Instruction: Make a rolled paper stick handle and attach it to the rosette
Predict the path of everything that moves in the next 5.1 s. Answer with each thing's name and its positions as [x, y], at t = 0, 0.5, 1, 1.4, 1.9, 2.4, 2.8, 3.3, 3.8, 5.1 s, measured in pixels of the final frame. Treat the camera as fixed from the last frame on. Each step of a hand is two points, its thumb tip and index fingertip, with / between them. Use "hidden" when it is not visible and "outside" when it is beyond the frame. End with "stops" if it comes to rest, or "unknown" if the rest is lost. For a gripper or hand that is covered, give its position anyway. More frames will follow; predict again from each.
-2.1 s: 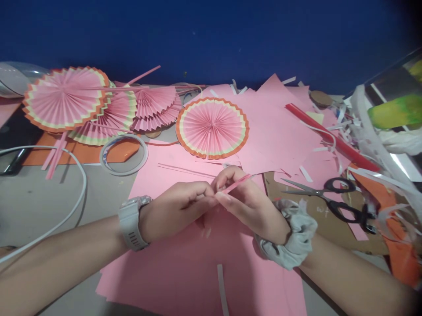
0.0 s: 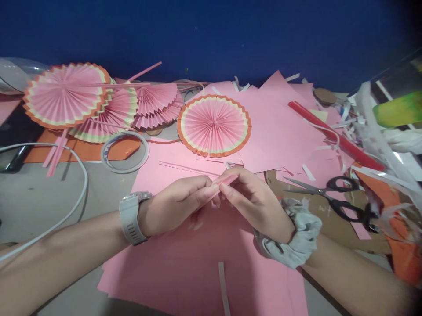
long folded pink paper strip: [216, 184] [217, 192] [210, 204] [220, 194] [220, 196] [218, 193] [219, 191] [230, 184] [257, 203] [213, 199]
left hand: [219, 186]/[212, 208] [222, 197]/[211, 211] [223, 193]/[219, 211] [223, 193]/[215, 210] [224, 192]/[212, 212] [218, 189]/[213, 212] [220, 191]/[215, 209] [216, 179]/[214, 209] [213, 177]/[213, 190] [210, 191]/[196, 204]
right hand: [218, 186]/[218, 190] [216, 184]/[223, 195] [225, 180]/[231, 197] [223, 179]/[233, 200] [226, 177]/[237, 197] [243, 163]/[242, 184] [222, 183]/[223, 192] [219, 187]/[215, 189] [238, 190]/[247, 193] [216, 193]/[228, 205]

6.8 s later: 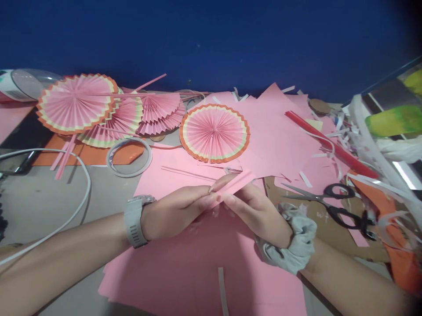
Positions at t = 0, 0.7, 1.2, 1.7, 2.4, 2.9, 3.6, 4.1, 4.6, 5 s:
left hand: [220, 194]/[213, 217] [217, 197]/[219, 214] [220, 194]/[221, 210] [219, 197]/[214, 216] [225, 197]/[216, 217] [222, 195]/[216, 216] [217, 196]/[219, 214] [216, 191]/[218, 215] [219, 199]/[212, 218] [219, 198]/[213, 219]
right hand: [223, 191]/[215, 193] [224, 183]/[222, 197] [222, 181]/[225, 194] [237, 168]/[240, 181] [224, 188]/[224, 193] [223, 187]/[220, 193] [220, 184]/[225, 191] [218, 187]/[224, 192] stops

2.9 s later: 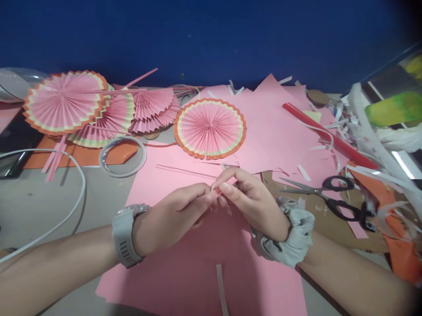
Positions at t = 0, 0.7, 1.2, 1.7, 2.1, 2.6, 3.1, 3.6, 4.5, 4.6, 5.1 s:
long folded pink paper strip: [216, 191] [210, 192] [210, 189] [213, 191] [213, 189] [208, 190] [205, 191] [205, 195] [198, 210] [198, 210] [204, 196]
left hand: [217, 192]/[211, 214] [213, 193]/[215, 211] [211, 188]/[213, 212] [214, 196]/[208, 216] [214, 195]/[209, 217] [212, 187]/[209, 213] [207, 186]/[209, 211] [211, 191]/[208, 205] [206, 188]/[204, 213] [206, 187]/[205, 213] [212, 193]/[205, 209]
right hand: [217, 184]/[215, 190] [214, 180]/[221, 188] [213, 184]/[219, 189] [215, 186]/[224, 190] [215, 185]/[222, 191] [217, 179]/[222, 190] [218, 178]/[220, 188] [217, 179]/[222, 190] [211, 189]/[216, 185] stops

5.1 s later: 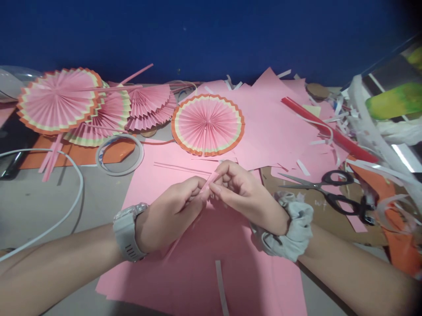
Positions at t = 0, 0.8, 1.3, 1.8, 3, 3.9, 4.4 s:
long folded pink paper strip: [202, 193] [209, 191] [214, 191] [214, 191] [211, 192] [209, 190] [204, 204]
left hand: [210, 189]/[203, 206] [210, 194]/[205, 209] [214, 194]/[207, 217] [214, 194]/[209, 217] [211, 192]/[212, 213] [209, 190]/[208, 216] [208, 186]/[205, 199]
right hand: [210, 185]/[214, 184] [210, 180]/[220, 191] [209, 190]/[217, 198] [220, 173]/[231, 190] [218, 174]/[224, 195] [217, 187]/[217, 199] [216, 187]/[218, 197]

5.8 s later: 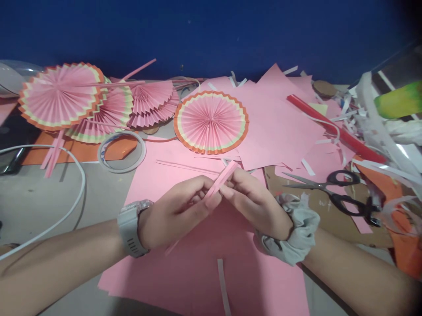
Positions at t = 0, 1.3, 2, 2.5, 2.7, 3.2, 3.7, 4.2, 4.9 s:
long folded pink paper strip: [210, 195] [208, 201] [211, 194] [218, 191] [220, 189] [214, 192] [216, 183] [211, 194] [213, 195]
left hand: [219, 193]/[217, 205] [212, 187]/[208, 204] [218, 196]/[210, 209] [220, 195]/[207, 212] [220, 194]/[207, 213] [221, 194]/[208, 212] [212, 183]/[212, 205] [211, 185]/[212, 211] [211, 196]/[211, 200]
right hand: [220, 186]/[224, 195] [220, 187]/[221, 197] [220, 187]/[223, 201] [228, 169]/[237, 190] [236, 162]/[244, 184] [213, 184]/[219, 199] [215, 186]/[215, 199] [215, 188]/[216, 202] [222, 187]/[230, 198]

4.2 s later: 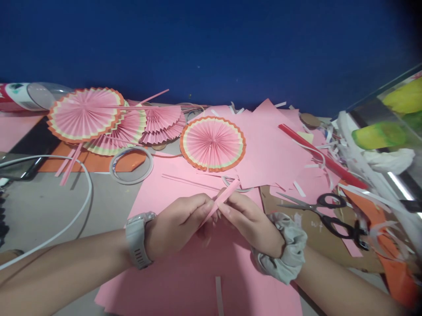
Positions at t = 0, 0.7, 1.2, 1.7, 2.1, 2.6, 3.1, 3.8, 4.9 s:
left hand: [213, 201]/[212, 226] [212, 212]/[211, 215] [212, 217]/[211, 219] [218, 212]/[212, 226] [218, 206]/[212, 223] [219, 205]/[220, 220] [221, 206]/[216, 230] [223, 210]/[214, 232] [225, 219]/[216, 239]
right hand: [216, 204]/[216, 217] [222, 203]/[229, 214] [222, 201]/[226, 215] [217, 197]/[223, 217] [217, 197]/[225, 220] [227, 186]/[239, 212] [217, 199]/[221, 218] [222, 192]/[232, 209] [226, 191]/[239, 213]

